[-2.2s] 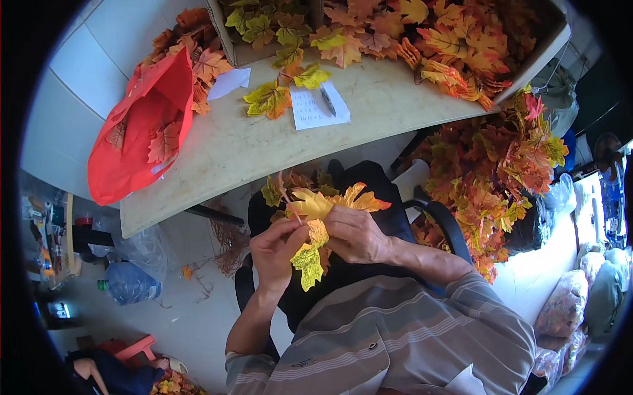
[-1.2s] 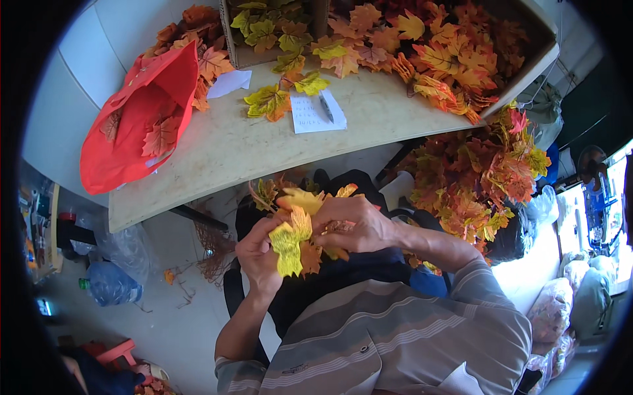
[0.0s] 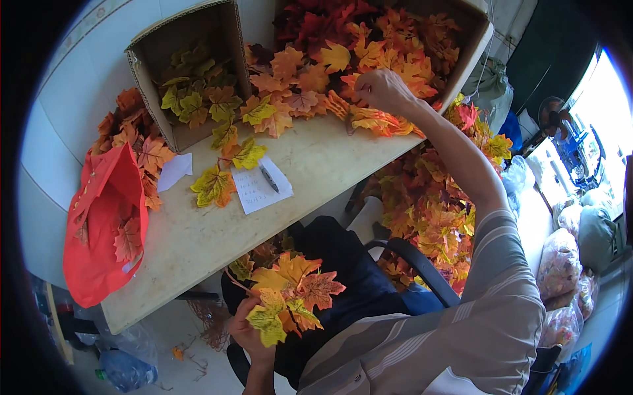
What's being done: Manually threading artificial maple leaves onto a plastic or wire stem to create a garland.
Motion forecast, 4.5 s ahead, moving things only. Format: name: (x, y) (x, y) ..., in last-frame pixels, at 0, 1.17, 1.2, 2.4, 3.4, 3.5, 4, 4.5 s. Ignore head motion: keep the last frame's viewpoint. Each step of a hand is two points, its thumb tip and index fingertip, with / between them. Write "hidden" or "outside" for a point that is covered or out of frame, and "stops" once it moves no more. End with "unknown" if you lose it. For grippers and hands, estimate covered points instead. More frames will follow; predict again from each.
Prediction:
maple leaf garland on brown stem: (287, 286) (289, 288) (288, 288) (297, 313) (296, 318) (296, 317) (297, 317) (302, 317)
orange-yellow maple leaf sprig: (364, 112) (372, 109) (371, 108) (245, 272) (270, 279) (269, 279) (272, 281) (277, 282)
left hand: (266, 310)/(261, 298) (272, 307)/(268, 296) (273, 307)/(269, 295) (278, 303)/(274, 299) (284, 306)/(279, 301) (285, 307)/(280, 302) (287, 306)/(284, 300) (288, 307)/(286, 303)
right hand: (359, 93)/(359, 92) (359, 72)/(359, 70) (360, 68)/(360, 66) (275, 294)/(273, 291) (295, 297)/(289, 292) (296, 297)/(289, 291) (298, 299)/(293, 292) (301, 298)/(297, 295)

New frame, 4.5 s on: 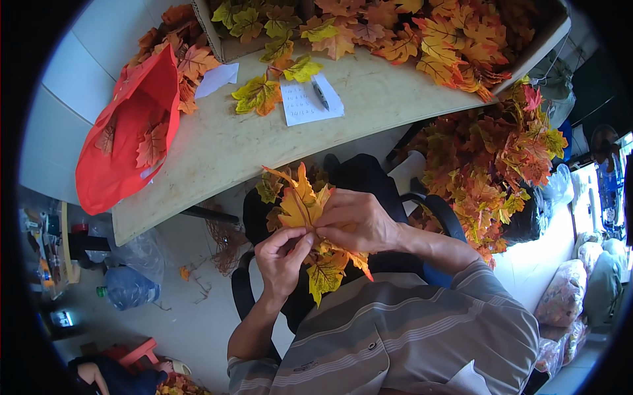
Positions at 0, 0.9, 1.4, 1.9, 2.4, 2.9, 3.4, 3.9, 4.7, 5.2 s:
maple leaf garland on brown stem: (321, 252) (324, 251) (326, 252) (324, 248) (317, 255) (331, 250) (316, 230) (318, 226) (322, 222) (325, 226)
orange-yellow maple leaf sprig: (305, 205) (312, 205) (320, 208) (348, 221) (345, 257) (348, 249) (334, 239) (335, 235) (337, 235) (341, 238)
left hand: (308, 237)/(307, 232) (313, 238)/(310, 234) (317, 240)/(311, 235) (323, 235)/(322, 225) (318, 248)/(319, 243) (317, 248)/(322, 245) (291, 225)/(293, 225) (294, 224)/(294, 222) (299, 224)/(300, 224) (305, 226)/(305, 226)
right hand: (326, 229)/(323, 225) (324, 234)/(321, 229) (325, 237)/(326, 234) (328, 241)/(329, 237) (324, 267)/(321, 260) (330, 266)/(324, 262) (381, 85)/(374, 73) outside outside outside

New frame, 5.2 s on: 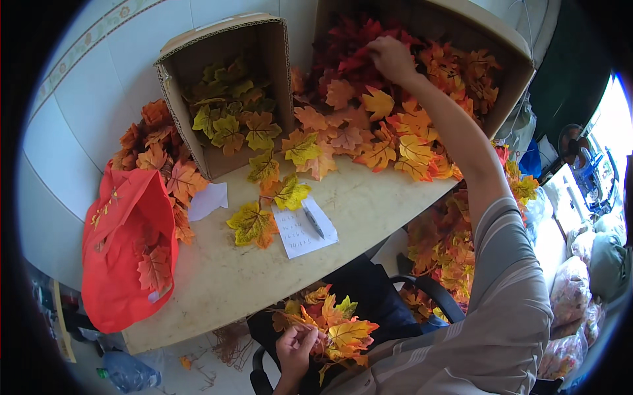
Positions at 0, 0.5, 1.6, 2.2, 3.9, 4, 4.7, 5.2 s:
maple leaf garland on brown stem: (331, 328) (329, 326) (328, 326) (328, 328) (338, 333) (339, 333) (339, 336) (330, 346)
red maple leaf sprig: hidden (367, 64) (369, 66) (379, 51) (369, 168) (370, 166) (379, 208) (324, 302)
left hand: (314, 331)/(314, 331) (312, 329)/(312, 329) (312, 328)/(312, 328) (314, 330)/(315, 330) (324, 336)/(324, 336) stops
right hand: (370, 56)/(364, 49) (366, 72)/(361, 70) (379, 66)/(367, 61) (383, 32)/(373, 25) (379, 198)/(369, 193) (378, 196)/(369, 191) (378, 218)/(377, 214) (346, 336)/(339, 331)

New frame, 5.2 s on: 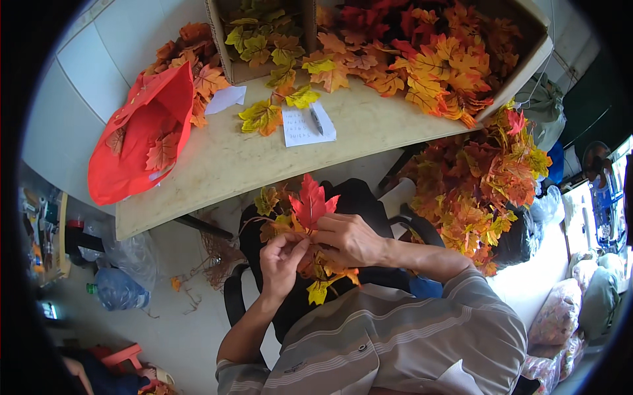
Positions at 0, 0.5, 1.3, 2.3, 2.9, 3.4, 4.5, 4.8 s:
maple leaf garland on brown stem: (309, 255) (309, 251) (306, 250) (309, 242) (314, 250) (316, 256) (322, 263) (322, 264)
red maple leaf sprig: (313, 205) (323, 211) (316, 203) (325, 217) (330, 224) (344, 208) (342, 216) (341, 219)
right hand: (327, 248)/(320, 239) (326, 249)/(323, 245) (315, 232)/(312, 229) (353, 166)/(352, 159) (318, 256)/(315, 237) (327, 238)/(321, 234) (330, 248)/(325, 243) (330, 250)/(325, 245)

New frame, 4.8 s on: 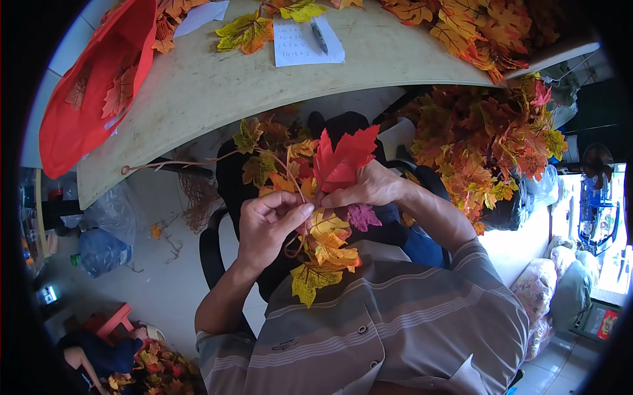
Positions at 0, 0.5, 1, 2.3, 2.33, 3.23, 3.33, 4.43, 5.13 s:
maple leaf garland on brown stem: (315, 219) (314, 219) (314, 219) (314, 223) (316, 224) (315, 231) (314, 232) (308, 235) (294, 217)
red maple leaf sprig: (342, 163) (343, 157) (343, 156) (340, 161) (342, 164) (332, 173) (330, 171) (316, 172) (300, 156)
left hand: (307, 208)/(309, 208) (309, 207)/(310, 209) (310, 207)/(310, 209) (307, 206)/(303, 204) (305, 206)/(302, 204) (286, 192)/(299, 182) (284, 197)/(300, 184) (277, 213)/(284, 204) (244, 191)/(258, 183)
right hand: (325, 203)/(319, 195) (327, 201)/(319, 189) (326, 197)/(320, 191) (317, 208)/(315, 200) (316, 209)/(312, 202) (316, 221)/(313, 213) (316, 216)/(314, 216) (307, 214)/(302, 217) (292, 194)/(285, 187)

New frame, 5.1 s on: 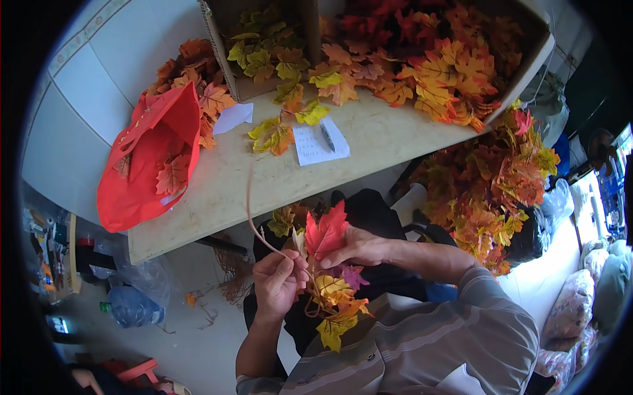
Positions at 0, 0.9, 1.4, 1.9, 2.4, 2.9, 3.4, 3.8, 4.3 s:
maple leaf garland on brown stem: (324, 278) (301, 254) (313, 262) stops
red maple leaf sprig: (325, 233) (271, 223) (289, 224) stops
yellow-green maple leaf sprig: (287, 126) (288, 128) (292, 103) (274, 114) (268, 110) (262, 71) (256, 54) (261, 75) (260, 79)
green and orange maple leaf sprig: (289, 92) (289, 92) (312, 67) (296, 65) (292, 66) (310, 92) (321, 94) stops
left hand: (286, 260)/(295, 254) (267, 251)/(272, 245) (279, 252)/(286, 246) stops
right hand: (322, 262)/(316, 257) (292, 108)/(292, 105) (290, 105)/(291, 98) (275, 112)/(275, 106) (271, 105)/(271, 101) (272, 71)/(272, 70) (264, 51)/(266, 48) (263, 72)/(265, 64) (259, 74)/(263, 67)

